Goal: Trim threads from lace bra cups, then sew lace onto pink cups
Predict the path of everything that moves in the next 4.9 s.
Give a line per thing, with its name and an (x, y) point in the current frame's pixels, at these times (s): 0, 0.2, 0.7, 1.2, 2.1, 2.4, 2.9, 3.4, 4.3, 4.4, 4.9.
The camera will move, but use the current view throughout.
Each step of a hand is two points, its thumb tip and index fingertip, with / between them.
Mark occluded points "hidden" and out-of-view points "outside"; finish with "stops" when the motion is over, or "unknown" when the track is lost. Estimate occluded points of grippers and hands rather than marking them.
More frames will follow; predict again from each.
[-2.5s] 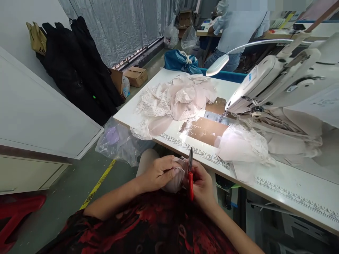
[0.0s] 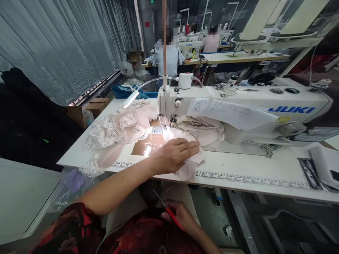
red-handled scissors: (168, 210) (171, 209) (167, 208) (163, 206) (157, 200) (143, 199) (134, 201) (134, 202) (134, 202) (135, 202) (143, 203)
pink lace bra cup piece: (188, 155) (182, 149) (185, 152) stops
pink lace bra cup piece: (105, 157) (105, 157) (105, 157) (111, 162) (111, 209) (110, 208) (105, 214) (102, 217) (103, 217) (103, 217) (105, 210)
left hand: (187, 161)/(201, 153) (193, 170)/(195, 162) (190, 175)/(189, 152) (113, 154)/(111, 153) (116, 189)/(118, 183) (114, 190)/(115, 198) (114, 195)/(121, 196) (113, 197)/(116, 202) (114, 197)/(118, 203) (115, 197)/(116, 204) (111, 195)/(117, 196)
right hand: (161, 218)/(163, 216) (163, 218)/(164, 215) (160, 220)/(155, 209) unknown

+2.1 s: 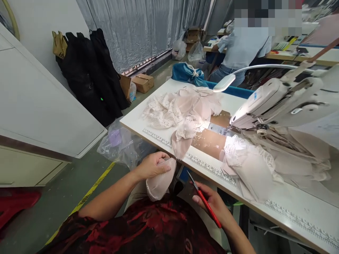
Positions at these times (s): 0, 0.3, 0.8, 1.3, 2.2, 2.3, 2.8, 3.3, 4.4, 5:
red-handled scissors: (202, 197) (187, 187) (180, 184) (180, 185) (180, 186) (180, 186) (186, 190) (198, 179) (201, 189) (215, 204)
pink lace bra cup piece: (160, 180) (157, 178) (152, 180) (152, 181) (153, 182) (153, 182) (153, 176) (170, 158) (186, 198) (180, 193)
left hand: (172, 166)/(169, 161) (167, 166)/(162, 172) (166, 171)/(167, 174) (167, 173)/(165, 177) (168, 173)/(166, 178) (169, 173)/(164, 178) (164, 169)/(165, 172) (175, 169)/(177, 169) (190, 198)/(184, 203) (184, 188)/(188, 192)
right hand: (191, 196)/(187, 182) (179, 189)/(175, 176) (172, 188)/(169, 173) (172, 188)/(170, 180) (171, 190)/(172, 183) (172, 190)/(172, 183) (180, 193)/(179, 184) (186, 176)/(189, 167) (191, 183)/(190, 176) (202, 201)/(200, 183)

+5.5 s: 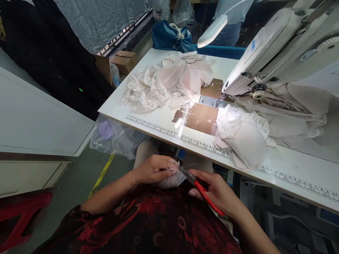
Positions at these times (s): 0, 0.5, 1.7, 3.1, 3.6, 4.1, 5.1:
red-handled scissors: (198, 186) (196, 184) hidden hidden hidden (199, 176) (196, 181)
pink lace bra cup piece: (171, 177) (173, 178) outside (240, 126) stops
pink lace bra cup piece: hidden hidden hidden hidden (174, 79) (171, 114) (163, 66)

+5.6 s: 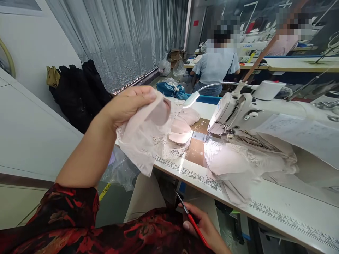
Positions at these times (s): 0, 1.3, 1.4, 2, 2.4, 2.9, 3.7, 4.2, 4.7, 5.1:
red-handled scissors: (191, 219) (178, 204) (178, 205) (180, 205) (188, 204) (179, 195) (204, 197) (196, 207) (192, 206) (194, 209)
pink lace bra cup piece: (146, 131) (152, 200) (152, 200) (153, 201) (168, 204) (154, 190) (171, 191) (167, 189) (166, 194) (169, 193)
left hand: (159, 97)/(164, 103) (162, 185)/(162, 191) (162, 185)/(162, 191) (162, 185)/(163, 192) (169, 183)/(175, 186) (164, 191)/(168, 198) (173, 178)/(181, 178) (171, 182)/(178, 184) (169, 186)/(177, 188) (170, 191)/(178, 192)
right hand: (184, 222)/(177, 207) (169, 207)/(166, 190) (169, 207)/(166, 191) (171, 205)/(170, 196) (177, 203)/(177, 190) (175, 190)/(167, 171) (189, 192)/(190, 173) (184, 206)/(183, 201) (183, 206)/(180, 194) (185, 206)/(181, 194)

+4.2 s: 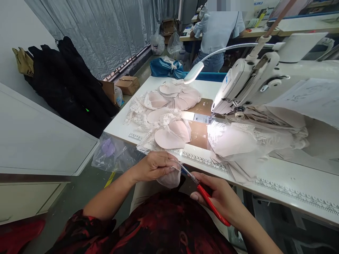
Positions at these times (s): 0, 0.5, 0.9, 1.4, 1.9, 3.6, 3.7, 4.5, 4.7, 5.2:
red-handled scissors: (202, 191) (198, 190) (200, 193) (200, 194) (202, 193) hidden (206, 202) (205, 196) (197, 192) (188, 189)
pink lace bra cup piece: (170, 176) (169, 181) (173, 179) (173, 189) (174, 188) (233, 143) stops
pink lace bra cup piece: (165, 138) (165, 138) (165, 138) (165, 138) (165, 138) (165, 138) (165, 138) (163, 184) (158, 185) (149, 183)
left hand: (174, 170)/(183, 171) (172, 175)/(181, 175) (174, 179)/(182, 180) (176, 182)/(185, 183) (178, 180)/(187, 182) (246, 170)/(251, 153) (225, 158)/(225, 145) (176, 162)/(168, 168) (171, 168)/(165, 176) (161, 166)/(161, 175)
right hand: (189, 192)/(188, 186) (188, 192)/(185, 180) (190, 191)/(185, 179) (189, 196)/(185, 183) (191, 193)/(188, 185) unknown

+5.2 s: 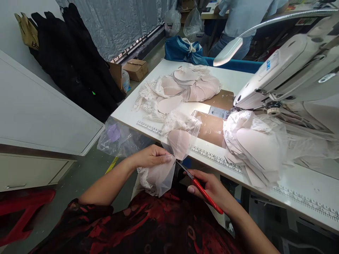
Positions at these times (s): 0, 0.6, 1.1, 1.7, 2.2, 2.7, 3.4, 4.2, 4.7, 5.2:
red-handled scissors: (197, 185) (186, 178) (185, 178) (197, 173) (209, 201) (210, 183) (204, 198) (201, 197) (207, 197) (208, 198)
pink lace bra cup piece: (158, 174) (152, 174) (153, 174) (167, 164) (177, 187) (186, 190) (174, 186) (176, 186) (194, 196) hidden
left hand: (171, 159)/(169, 167) (169, 160)/(164, 167) (169, 159)/(162, 166) (173, 158)/(175, 162) (176, 189)/(184, 191) (190, 188)/(189, 193) (183, 180)/(189, 183) (185, 182)/(191, 185) (194, 209)/(188, 208) unknown
right hand: (188, 187)/(182, 175) (176, 181)/(173, 167) (176, 179)/(176, 174) (184, 168)/(187, 159) (196, 194)/(187, 182) (196, 177)/(196, 166) (193, 200)/(188, 186) (191, 197)/(191, 193) (196, 198)/(196, 197) (201, 202)/(204, 203)

